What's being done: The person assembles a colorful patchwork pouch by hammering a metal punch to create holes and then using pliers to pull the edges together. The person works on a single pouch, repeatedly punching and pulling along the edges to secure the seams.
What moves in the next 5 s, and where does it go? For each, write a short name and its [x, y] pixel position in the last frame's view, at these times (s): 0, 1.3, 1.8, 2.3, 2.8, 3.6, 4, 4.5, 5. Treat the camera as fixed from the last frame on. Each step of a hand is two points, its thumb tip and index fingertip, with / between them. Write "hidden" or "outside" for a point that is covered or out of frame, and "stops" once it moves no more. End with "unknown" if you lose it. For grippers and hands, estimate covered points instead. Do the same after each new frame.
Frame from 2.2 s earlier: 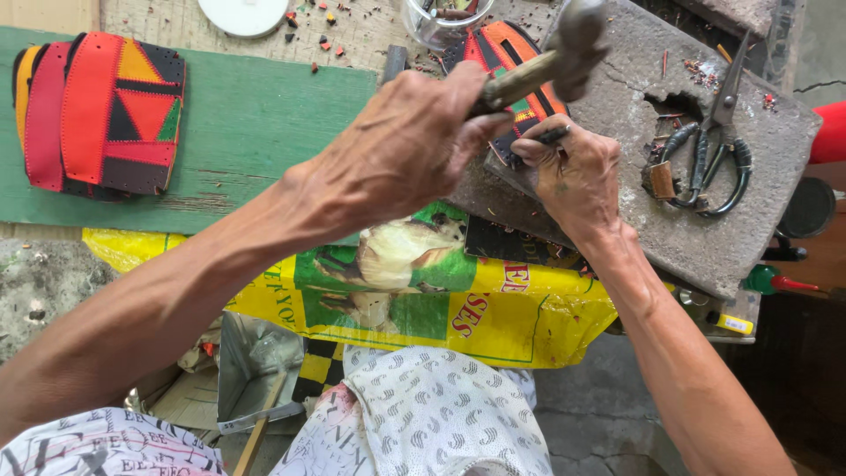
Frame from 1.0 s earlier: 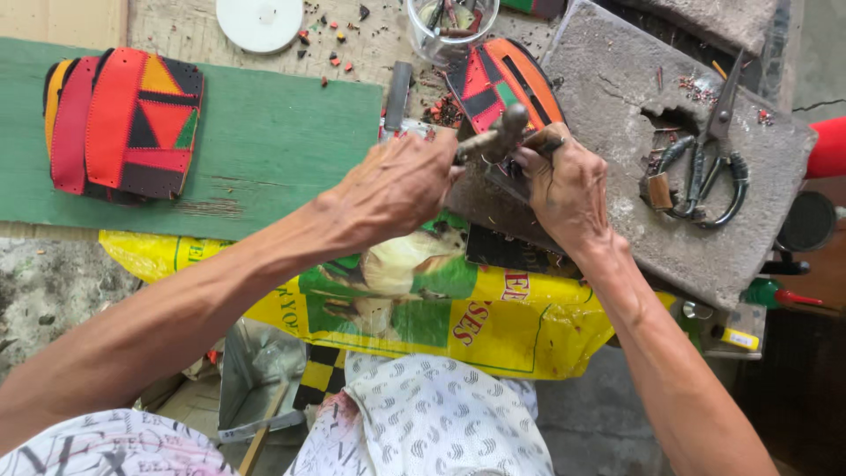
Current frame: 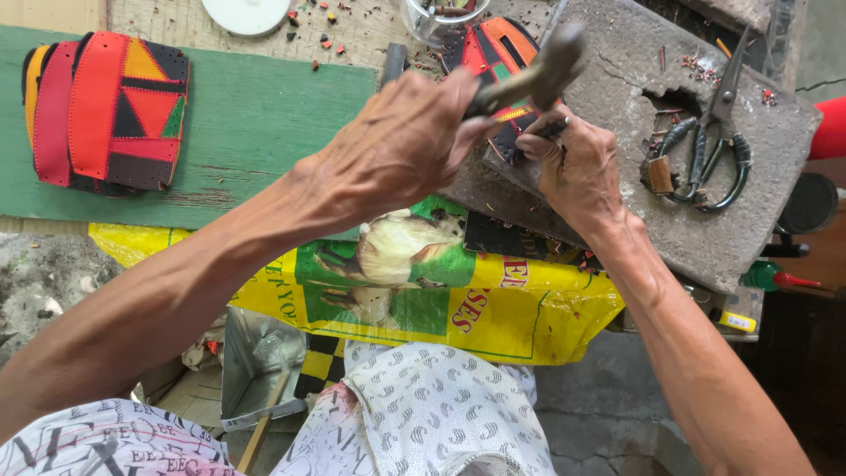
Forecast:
ball-peen hammer with wooden handle: [502, 93] [230, 162] [230, 162] [230, 162] [230, 162] [230, 162] [226, 168] [242, 181] [513, 111]
colorful patchwork pouch: [500, 69] [500, 69] [547, 115] [552, 106] [556, 95] [571, 108] stops
thick dark metal punch: [550, 128] [554, 152] [597, 164] [554, 129] [565, 124] [551, 125] [550, 123] [543, 133] [547, 128]
left hand: [484, 129]/[451, 122] [459, 131]/[444, 116] [509, 119]/[513, 96] [479, 126]/[517, 119] [495, 152]/[530, 129] [400, 113]/[414, 84] [324, 170]/[318, 124] [333, 160]/[299, 146] [535, 135]/[499, 113]
right hand: [527, 128]/[534, 135] [546, 140]/[529, 158] [591, 156]/[572, 174] [540, 126]/[537, 135] [568, 112]/[561, 119] [531, 124]/[536, 133] [526, 124]/[533, 134] [516, 133]/[529, 138] [519, 125]/[519, 126]

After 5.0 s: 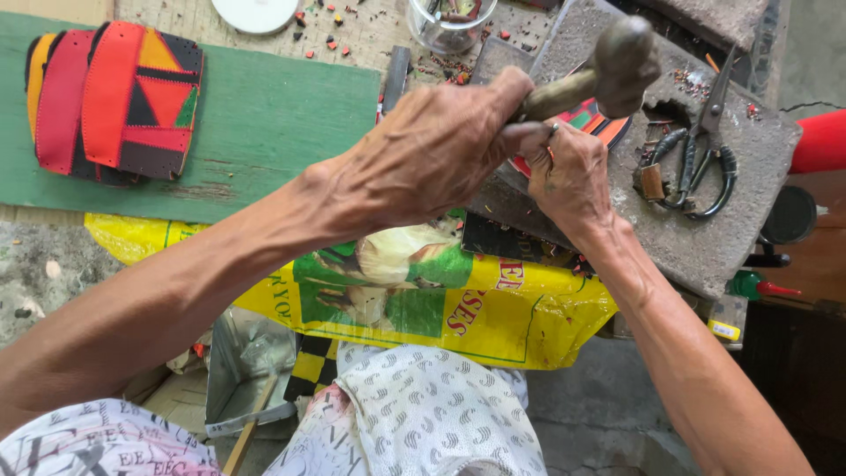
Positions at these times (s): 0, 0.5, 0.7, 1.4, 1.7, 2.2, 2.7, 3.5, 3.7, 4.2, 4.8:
ball-peen hammer with wooden handle: [549, 99] [524, 119] [567, 22] [472, 133] [466, 135] [466, 138] [514, 100] [521, 108] [482, 138] [475, 139] [482, 130]
thick dark metal punch: [546, 134] [536, 133] [537, 131] [543, 134] [555, 133] [552, 139] [548, 145] [540, 148] [543, 150] [561, 146] [560, 145]
left hand: [538, 138]/[503, 116] [516, 128]/[478, 126] [554, 97]/[517, 87] [465, 160]/[439, 153] [464, 162]/[436, 154] [464, 163]/[438, 152] [502, 129]/[469, 118] [491, 134]/[457, 124] [470, 155]/[446, 153] [455, 164]/[436, 154] [460, 165]/[441, 151]
right hand: [519, 131]/[519, 131] [514, 139]/[520, 138] [517, 137]/[523, 135] [528, 133]/[537, 138] [546, 134]/[542, 144] [537, 142]/[539, 147] [525, 145]/[535, 150] [525, 155]/[533, 152] [528, 148]/[536, 148] [545, 145]/[547, 152] [544, 146]/[547, 151]

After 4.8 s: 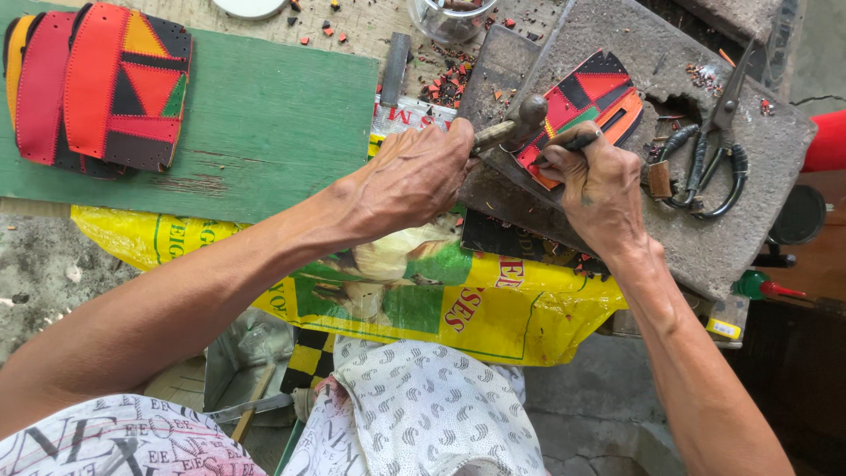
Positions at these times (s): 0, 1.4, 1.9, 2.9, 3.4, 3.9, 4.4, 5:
ball-peen hammer with wooden handle: [489, 135] [579, 15] [493, 133] [495, 137] [583, 84] [565, 120] [545, 112] [492, 139]
left hand: [464, 163]/[444, 148] [626, 35]/[628, 24] [470, 161]/[452, 147] [461, 162]/[450, 148] [556, 132]/[518, 114] [534, 142]/[511, 134] [506, 149]/[478, 143] [455, 167]/[443, 156]
right hand: [551, 144]/[554, 150] [553, 143]/[546, 140] [544, 145]/[554, 151] [555, 153]/[562, 157] [552, 154]/[559, 158] [550, 160]/[557, 159] [543, 158]/[563, 160] [567, 155]/[568, 160]

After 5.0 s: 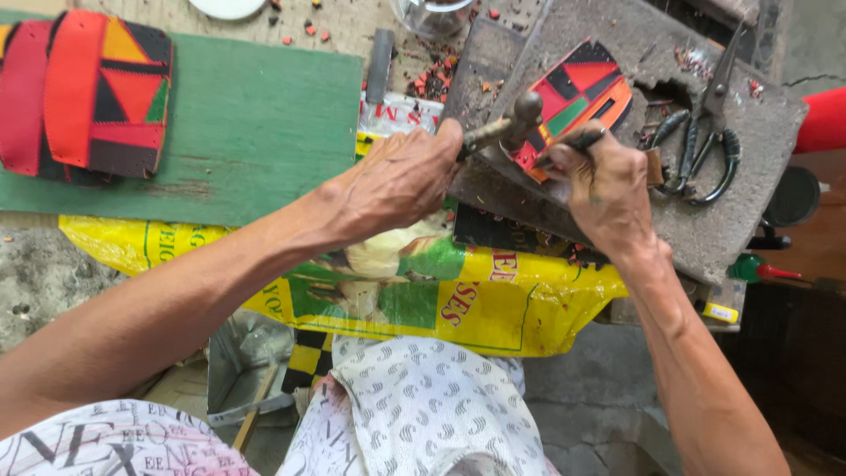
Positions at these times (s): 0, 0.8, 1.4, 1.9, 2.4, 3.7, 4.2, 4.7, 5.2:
ball-peen hammer with wooden handle: [482, 135] [485, 137] [513, 117] [611, 83] [510, 118] [499, 139] [498, 142] [520, 119] [637, 89]
left hand: [446, 164]/[434, 153] [454, 166]/[439, 150] [496, 144]/[459, 143] [571, 130]/[535, 109] [491, 151]/[458, 140] [469, 175]/[451, 157] [463, 175]/[449, 158] [497, 148]/[471, 139] [579, 153]/[537, 125]

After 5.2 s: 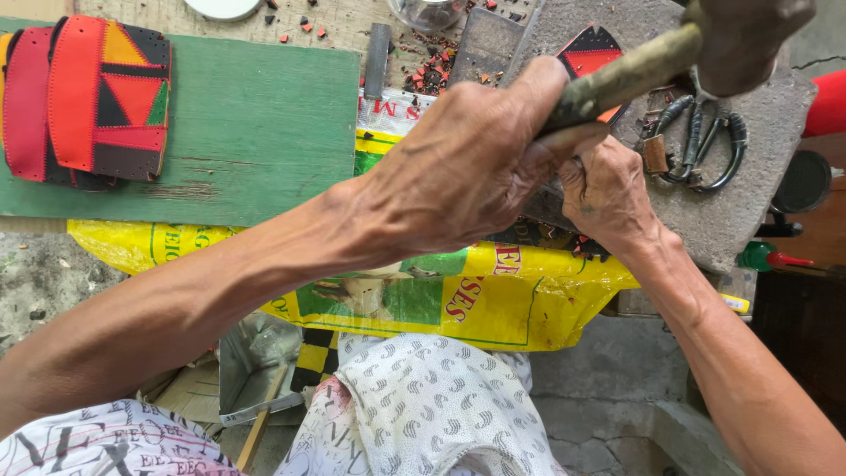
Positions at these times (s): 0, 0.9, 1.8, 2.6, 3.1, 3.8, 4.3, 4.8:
ball-peen hammer with wooden handle: [621, 77] [638, 39] [292, 201] stops
colorful patchwork pouch: [590, 59] hidden [583, 93] [515, 149] [495, 148] [436, 142] [393, 153] [95, 100]
thick dark metal punch: hidden hidden [637, 148] [618, 152] [607, 154] [552, 151] [547, 158] [572, 161]
left hand: [568, 144]/[525, 117] [590, 122]/[562, 89] [496, 188]/[549, 134] [448, 145]/[452, 140] [353, 97]/[441, 129] [358, 122]/[397, 121] [342, 154]/[349, 139] [126, 156]/[101, 165]
right hand: [557, 154]/[556, 155] [551, 160]/[556, 145] [641, 136]/[609, 148] [617, 156]/[589, 145] [589, 149]/[587, 149] [615, 115]/[527, 142] [530, 158]/[530, 153] [548, 146]/[553, 148]

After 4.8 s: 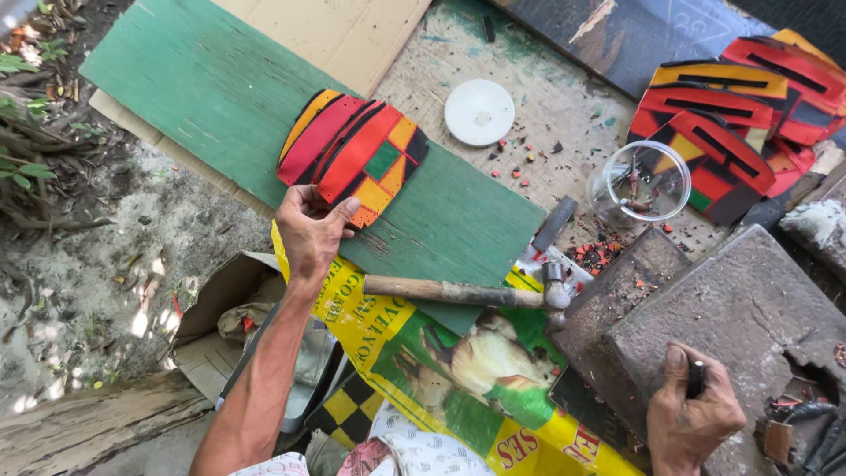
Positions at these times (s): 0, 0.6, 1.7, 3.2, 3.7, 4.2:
colorful patchwork pouch: [370, 161] [537, 246] [719, 343] [726, 367] stops
thick dark metal punch: [695, 377] [632, 353] [729, 378] [744, 351] [680, 299] hidden
slender metal punch: hidden hidden hidden [681, 260] [714, 322] [770, 380]
left hand: [352, 196]/[329, 192] [519, 315]/[521, 306] [634, 153]/[635, 153] [657, 284]/[649, 281] [674, 337]/[685, 326] [658, 238]/[635, 216]
right hand: [676, 352]/[678, 354] [664, 351]/[627, 327] [688, 370]/[725, 355] [733, 372]/[755, 341] [684, 340]/[694, 324] [756, 388]/[752, 370]

